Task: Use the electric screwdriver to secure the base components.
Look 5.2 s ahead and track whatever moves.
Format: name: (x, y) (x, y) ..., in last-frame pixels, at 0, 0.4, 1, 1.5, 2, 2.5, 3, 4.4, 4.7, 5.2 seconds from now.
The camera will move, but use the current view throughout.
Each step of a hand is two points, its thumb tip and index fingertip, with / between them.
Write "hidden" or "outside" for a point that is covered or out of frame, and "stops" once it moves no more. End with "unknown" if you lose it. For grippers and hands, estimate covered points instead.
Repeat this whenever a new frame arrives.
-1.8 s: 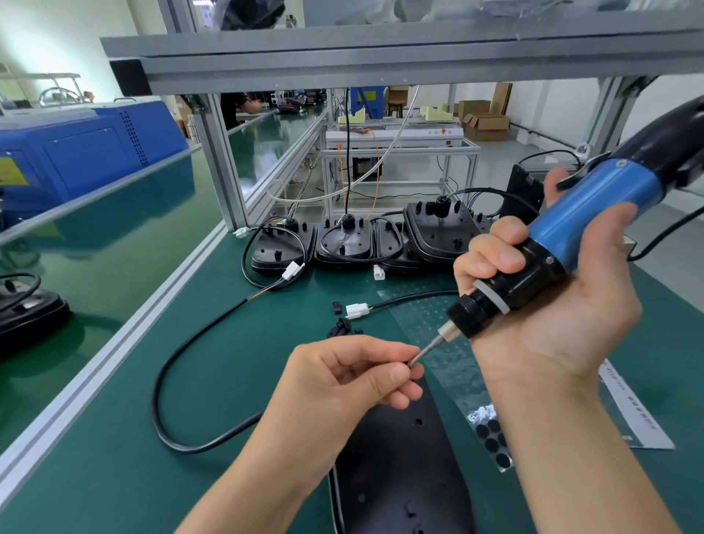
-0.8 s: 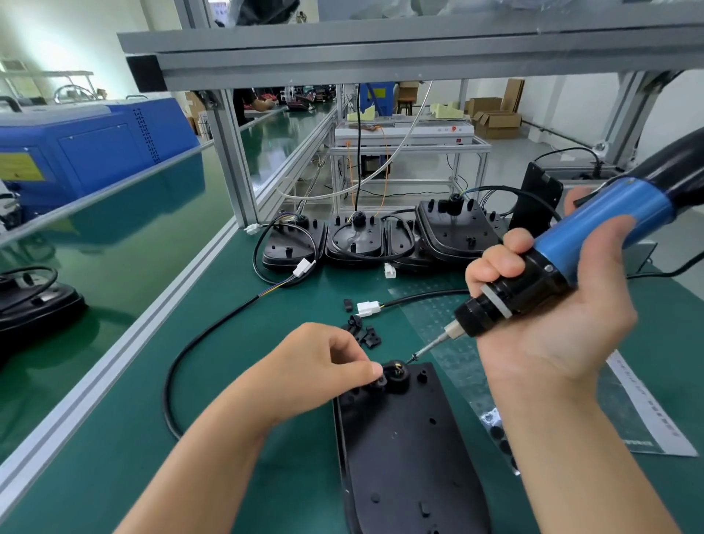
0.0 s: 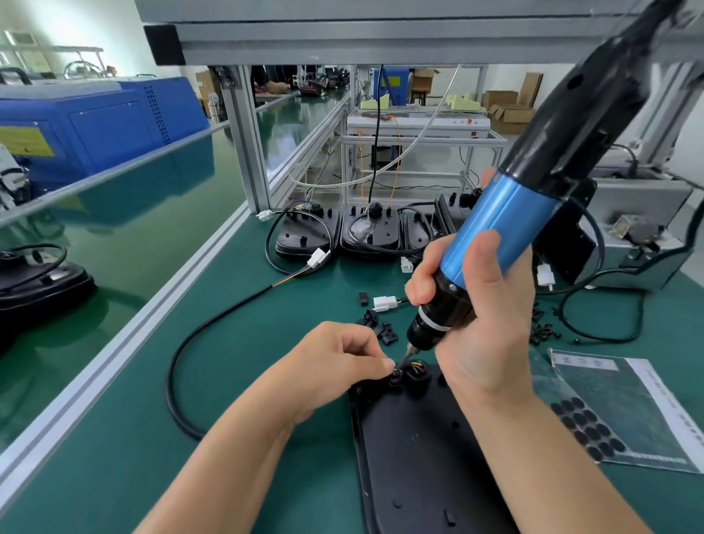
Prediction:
blue and black electric screwdriver: (506, 220) (444, 221) (404, 222) (409, 221) (479, 201) outside (690, 274) outside stops
black plastic base with cable: (427, 468) (427, 468) (425, 460) (413, 460) (419, 464) (426, 472) (407, 436) stops
clear sheet of black round stickers: (561, 402) (561, 402) (561, 402) (561, 402) (561, 402) (561, 402) (528, 356) (560, 379) stops
left hand: (398, 365)/(384, 373) (400, 366)/(381, 373) (396, 364)/(378, 379) (399, 366)/(387, 375) (399, 364)/(388, 376) (395, 365)/(386, 378) (627, 456)/(529, 394) (533, 372)/(522, 383) (527, 370)/(515, 385) (525, 374)/(517, 384)
right hand: (477, 217)/(477, 204) (413, 231)/(401, 230) (382, 234)/(365, 215) (388, 244)/(356, 196) (448, 213)/(416, 175) (668, 248)/(671, 272) (659, 294)/(667, 298) (551, 382)/(558, 379) (549, 381)/(555, 361) (552, 382)/(558, 376)

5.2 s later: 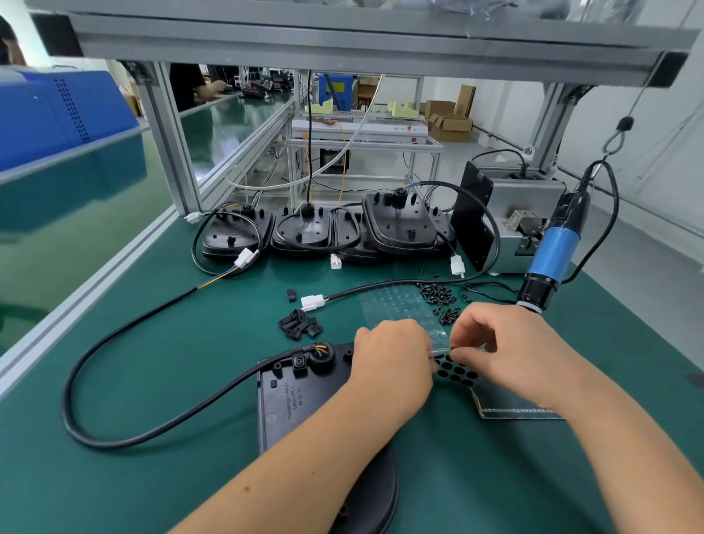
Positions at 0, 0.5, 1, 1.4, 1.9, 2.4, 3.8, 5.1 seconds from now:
black plastic base with cable: (303, 413) (303, 413) (303, 413) (303, 413) (303, 413) (303, 413) (323, 456) (339, 453)
clear sheet of black round stickers: (440, 350) (440, 348) (438, 348) (439, 349) (441, 354) (446, 376) (380, 343) (380, 343)
black round sticker: hidden hidden hidden (455, 347) (454, 351) (467, 324) (358, 405) hidden
left hand: (430, 352)/(422, 361) (447, 347)/(432, 360) (444, 346)/(429, 358) (444, 347)/(428, 360) (448, 351)/(429, 363) (460, 382)/(426, 370) (300, 344)/(308, 361) (144, 296)/(144, 292)
right hand: (449, 356)/(451, 349) (446, 351)/(451, 351) (449, 351)/(452, 348) (448, 353)/(455, 345) (452, 347)/(457, 350) (469, 324)/(469, 328) (355, 403)/(349, 401) (356, 381)/(370, 395)

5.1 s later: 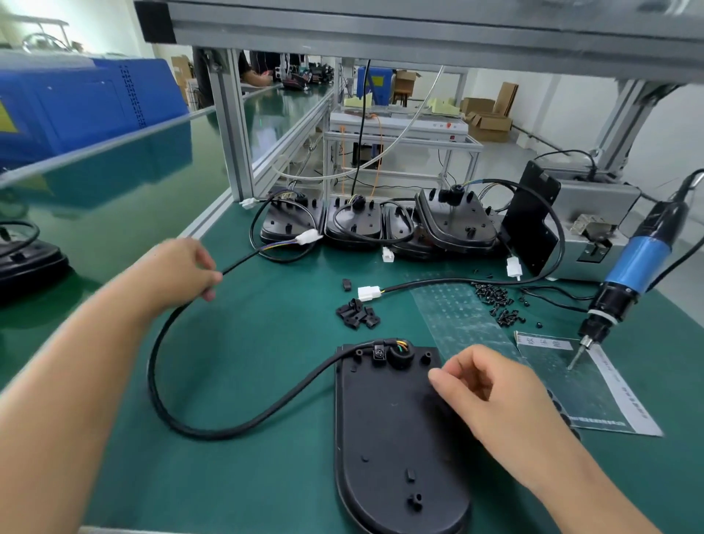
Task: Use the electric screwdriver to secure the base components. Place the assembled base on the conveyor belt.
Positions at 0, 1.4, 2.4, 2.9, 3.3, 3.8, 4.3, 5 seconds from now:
black plastic base with cable: (400, 440) (353, 361) outside outside outside stops
black plastic base with cable: (292, 219) (292, 219) (292, 219) (292, 219) (292, 219) (297, 227) (293, 225) (405, 405)
left hand: (216, 274)/(216, 270) (314, 346)/(316, 300) outside outside (53, 173)/(29, 135) (306, 191)/(260, 219) (293, 204)/(285, 212) (399, 366)/(383, 372)
right hand: (428, 372)/(441, 387) (404, 300)/(393, 276) (147, 290)/(120, 290) (153, 288)/(130, 289) (227, 272)/(206, 269) (391, 264)/(378, 259) (382, 268)/(369, 263) (464, 244)/(446, 235)

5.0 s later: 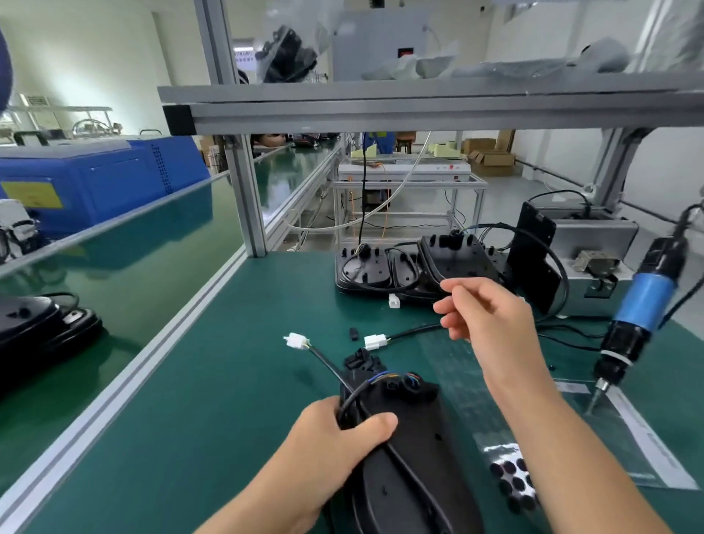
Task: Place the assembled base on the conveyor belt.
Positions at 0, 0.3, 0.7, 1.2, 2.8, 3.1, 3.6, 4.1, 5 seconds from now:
black plastic base with cable: (412, 462) (395, 472) (394, 478) (396, 474) hidden (426, 387) (386, 468) (381, 463) (393, 477)
left hand: (401, 421)/(389, 426) (375, 405)/(331, 424) (324, 360)/(318, 385) (313, 213)/(309, 232) unknown
right hand: (459, 292)/(440, 286) (421, 344)/(403, 344) (372, 346)/(357, 346) (352, 281)/(330, 307) unknown

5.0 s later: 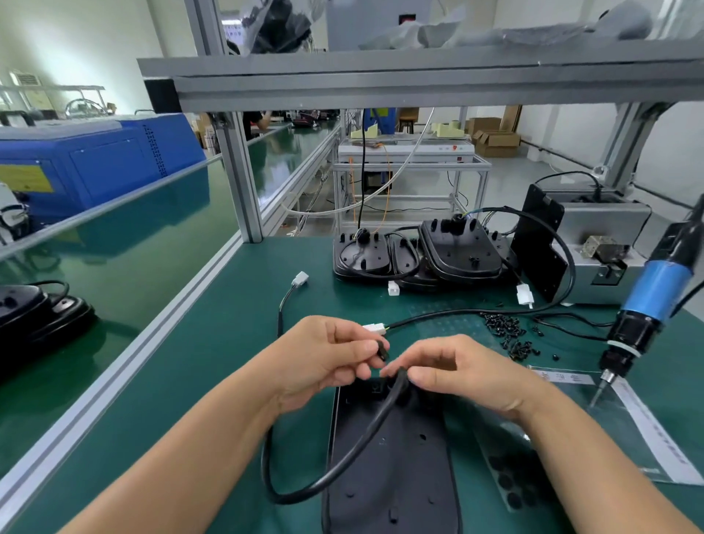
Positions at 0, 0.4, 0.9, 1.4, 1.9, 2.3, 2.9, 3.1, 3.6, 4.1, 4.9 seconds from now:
blue and black electric screwdriver: (656, 292) (656, 292) (656, 292) (656, 292) (656, 292) (656, 292) (656, 292) (656, 292) (669, 289) (652, 289) (625, 272)
black plastic base with cable: (391, 468) (387, 473) (388, 458) (387, 449) (387, 465) (395, 466) (394, 468) (420, 472) stops
small black cable clamp: (382, 350) (383, 356) (381, 346) (380, 365) (383, 379) (382, 382) (393, 382) hidden hidden hidden hidden
left hand: (376, 350)/(388, 351) (380, 349)/(392, 358) (372, 343)/(380, 351) (387, 354)/(383, 373) (375, 367)/(380, 374) (374, 377)/(374, 381) (486, 278)/(481, 284) (561, 299)/(552, 306) (521, 352)/(516, 340) (524, 349)/(519, 345) (459, 332)/(462, 326)
right hand: (404, 373)/(390, 367) (386, 375)/(392, 379) (384, 373)/(393, 379) (379, 373)/(389, 379) (386, 375)/(388, 371) (382, 375)/(384, 375) (395, 372)/(389, 370) (501, 311)/(497, 337) (651, 315)/(631, 319) (630, 303)/(636, 311) (588, 278)/(577, 262)

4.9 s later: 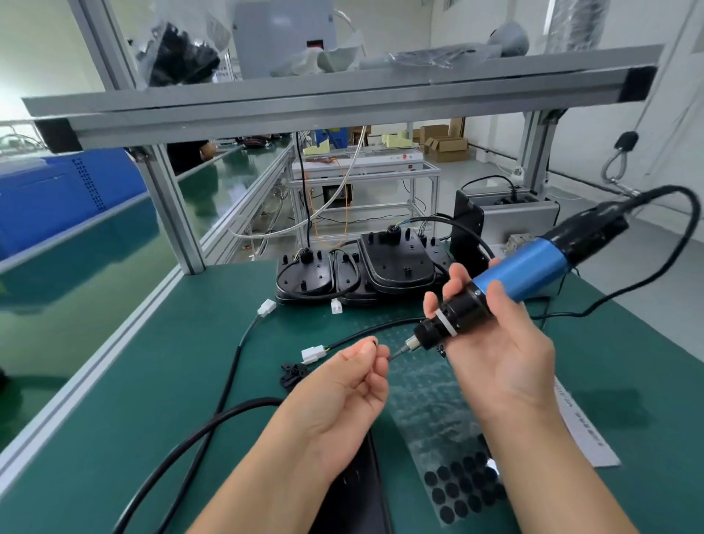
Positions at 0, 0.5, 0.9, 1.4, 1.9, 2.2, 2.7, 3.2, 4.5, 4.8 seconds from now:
blue and black electric screwdriver: (519, 274) (538, 276) (540, 276) (544, 275) (545, 274) (523, 278) (404, 272) (330, 272) (291, 287) (283, 289)
black plastic base with cable: (354, 495) (354, 495) (354, 495) (354, 495) (354, 495) (354, 495) (332, 507) (338, 506) (339, 508) (319, 520)
small black screw: (375, 344) (385, 351) (386, 354) (389, 352) (397, 355) (381, 383) (303, 418) (268, 422) (242, 435) (247, 440)
left hand: (379, 350)/(383, 343) (389, 357)/(394, 348) (389, 366)/(396, 349) (393, 359)/(396, 351) (409, 371)/(407, 347) (294, 365)/(292, 377) (294, 408)/(288, 412) (293, 420)/(284, 423) (296, 410)/(282, 425) (293, 412)/(279, 428)
right hand: (484, 285)/(478, 269) (500, 282)/(499, 264) (502, 282)/(501, 264) (506, 279)/(500, 263) (510, 278)/(508, 259) (518, 276)/(483, 265) (391, 279)/(373, 271) (304, 292)/(300, 285) (292, 287)/(244, 267) (278, 287)/(227, 272)

